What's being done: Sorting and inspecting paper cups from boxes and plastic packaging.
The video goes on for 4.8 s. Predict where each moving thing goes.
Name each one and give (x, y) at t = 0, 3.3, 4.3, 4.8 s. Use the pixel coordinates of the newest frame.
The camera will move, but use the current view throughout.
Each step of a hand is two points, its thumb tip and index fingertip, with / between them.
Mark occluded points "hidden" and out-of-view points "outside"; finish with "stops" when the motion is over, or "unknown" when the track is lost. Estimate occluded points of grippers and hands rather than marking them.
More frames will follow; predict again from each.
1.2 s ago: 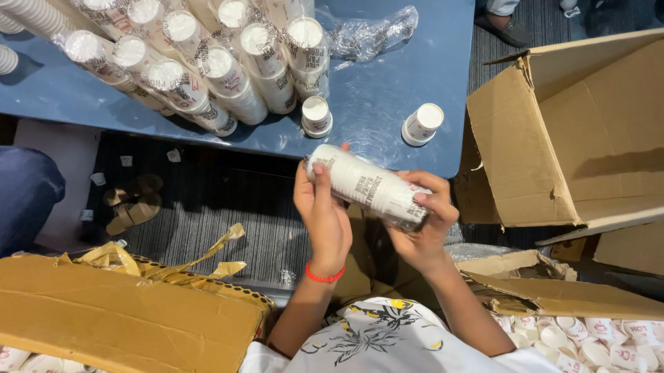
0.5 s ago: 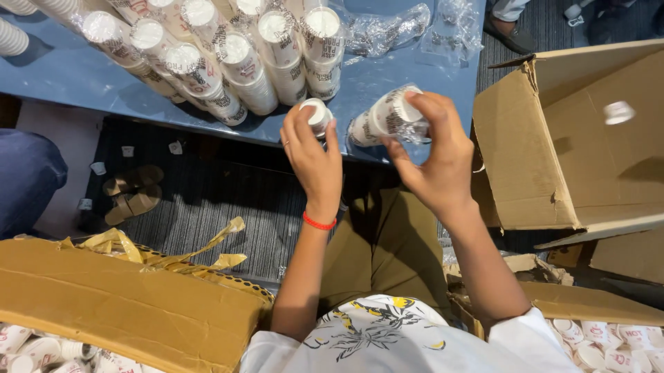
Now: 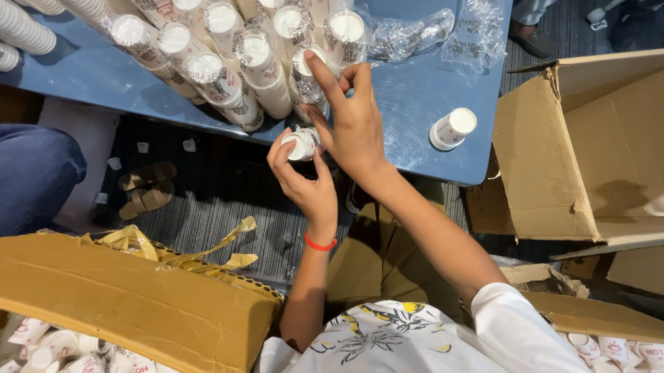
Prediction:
short stack of paper cups: (301, 144) (299, 109) hidden hidden
taller stack of paper cups: (453, 128) (453, 128) (410, 129) (442, 108)
left hand: (318, 148)/(292, 141) (233, 88)/(166, 89) (412, 139)/(386, 88) (374, 299)/(348, 248)
right hand: (304, 109)/(311, 56) (317, 13)/outside (405, 137)/(425, 94) (332, 204)/(345, 179)

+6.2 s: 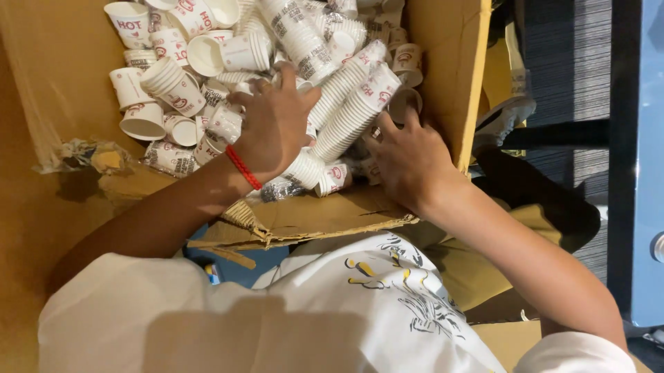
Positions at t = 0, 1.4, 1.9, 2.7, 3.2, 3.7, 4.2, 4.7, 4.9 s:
bunch of white paper cups with red print: hidden hidden (326, 121) (319, 74) (585, 281) outside (649, 244) (633, 247) (639, 253)
pair of white paper cups with red print: hidden hidden hidden (443, 165) (660, 207) outside outside outside outside
left hand: (315, 145)/(305, 91) (324, 139)/(323, 131) (334, 156)/(333, 124) (347, 97)/(328, 31) (570, 291)/(600, 240) outside outside (657, 237)/outside outside
right hand: (385, 168)/(375, 145) (374, 188)/(365, 161) (376, 177)/(361, 158) (411, 180)/(396, 127) outside/(650, 158) outside outside outside outside

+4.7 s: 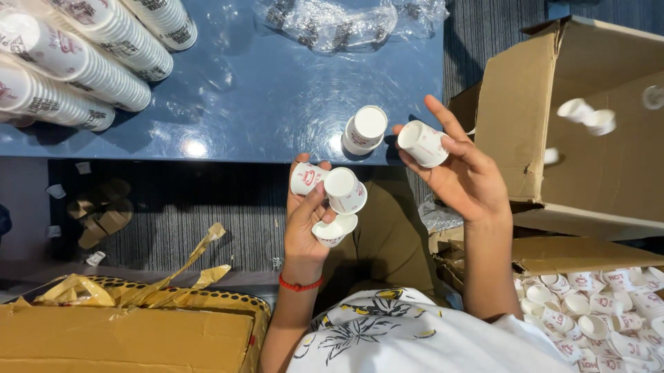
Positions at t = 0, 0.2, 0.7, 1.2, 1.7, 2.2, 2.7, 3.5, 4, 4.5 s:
bunch of white paper cups with red print: (332, 199) (338, 196) (343, 206) (351, 211) (338, 205) (332, 204) (323, 201) (290, 179) (360, 123) hidden
pair of white paper cups with red print: (423, 143) (446, 108) (464, 90) (375, 111) hidden hidden hidden hidden hidden hidden
left hand: (321, 186)/(305, 158) (327, 183)/(311, 152) (333, 193)/(319, 164) (341, 199)/(329, 168) (329, 193)/(313, 162) (336, 187)/(322, 158) (322, 184)/(305, 155) (311, 175)/(277, 166) (385, 127)/(343, 85) (383, 136)/(360, 102)
right hand: (449, 137)/(426, 99) (477, 108)/(442, 90) (487, 106)/(473, 65) (361, 134)/(386, 107) (376, 199)/(395, 169) (371, 163)/(406, 148) (346, 139)/(371, 116) (392, 195)/(421, 159) (426, 174)/(445, 142) (374, 120)/(391, 87)

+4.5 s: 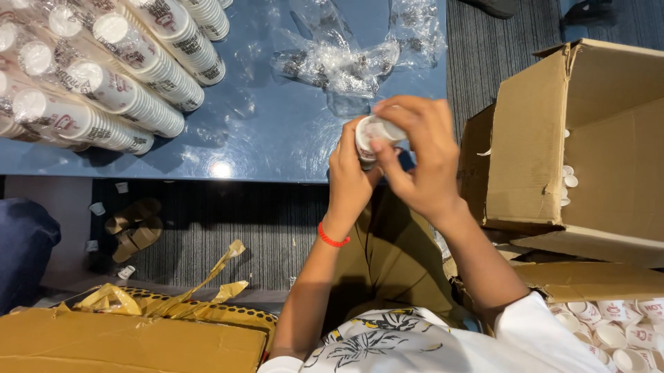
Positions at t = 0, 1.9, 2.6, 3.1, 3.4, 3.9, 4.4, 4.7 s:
left hand: (391, 151)/(368, 121) outside outside outside outside outside outside outside
right hand: (378, 137)/(392, 107) outside outside outside outside outside outside outside

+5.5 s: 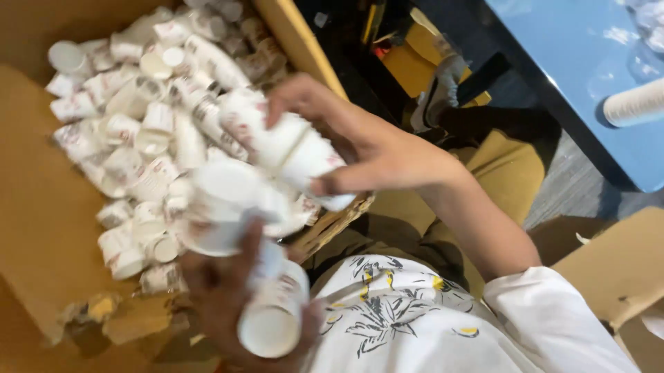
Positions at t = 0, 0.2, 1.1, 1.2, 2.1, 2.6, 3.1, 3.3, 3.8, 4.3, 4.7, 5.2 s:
taller stack of paper cups: (635, 105) (635, 105) (635, 105) (635, 105) (635, 105) outside outside outside outside outside outside outside
handful of loose white paper cups: (249, 259) (461, 220) outside outside outside (649, 84) outside outside hidden hidden hidden hidden
bunch of nested white paper cups: (285, 145) (532, 140) outside outside outside stops
left hand: (322, 257)/(270, 195) (477, 286)/(497, 211) outside outside outside outside outside outside outside outside (650, 125)/outside (663, 123)/outside
right hand: (317, 190)/(280, 117) (548, 199)/(558, 130) outside outside outside outside outside outside outside outside outside outside

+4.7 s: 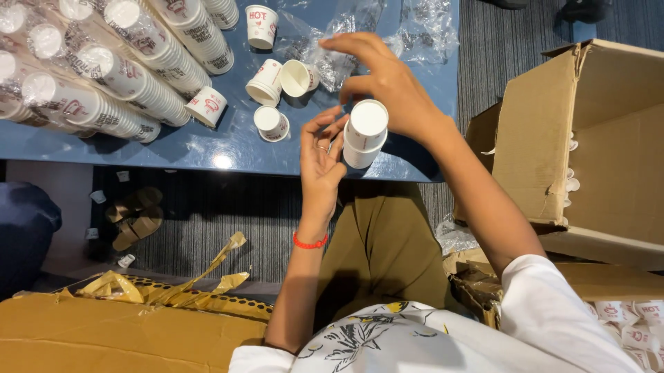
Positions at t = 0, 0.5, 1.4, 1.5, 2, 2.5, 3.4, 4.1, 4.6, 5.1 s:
taller stack of paper cups: (364, 135) (364, 135) (364, 135) (364, 135) (364, 135) (364, 135) (364, 135) (364, 135) (364, 135) (381, 127)
clear plastic sleeve: (334, 54) (449, 30) (420, 256) (411, 275) (440, 309) (432, 307) (454, 292) (476, 210) (440, 132) (412, 80)
left hand: (344, 167)/(332, 116) (345, 164)/(328, 130) (389, 230)/(372, 180) (388, 224)/(385, 212) (426, 247)/(408, 238) (410, 240)/(399, 244) (386, 220)/(381, 210) (343, 145)/(341, 129) (345, 139)/(346, 114) (351, 149)/(353, 126)
right hand: (350, 106)/(353, 94) (444, 97)/(469, 39) (495, 332)/(469, 318) (487, 325)/(477, 325) (441, 245)/(440, 230) (428, 229)/(425, 222) (437, 199)/(441, 192) (408, 144)/(406, 125) (400, 137)/(408, 113) (396, 131)/(391, 120)

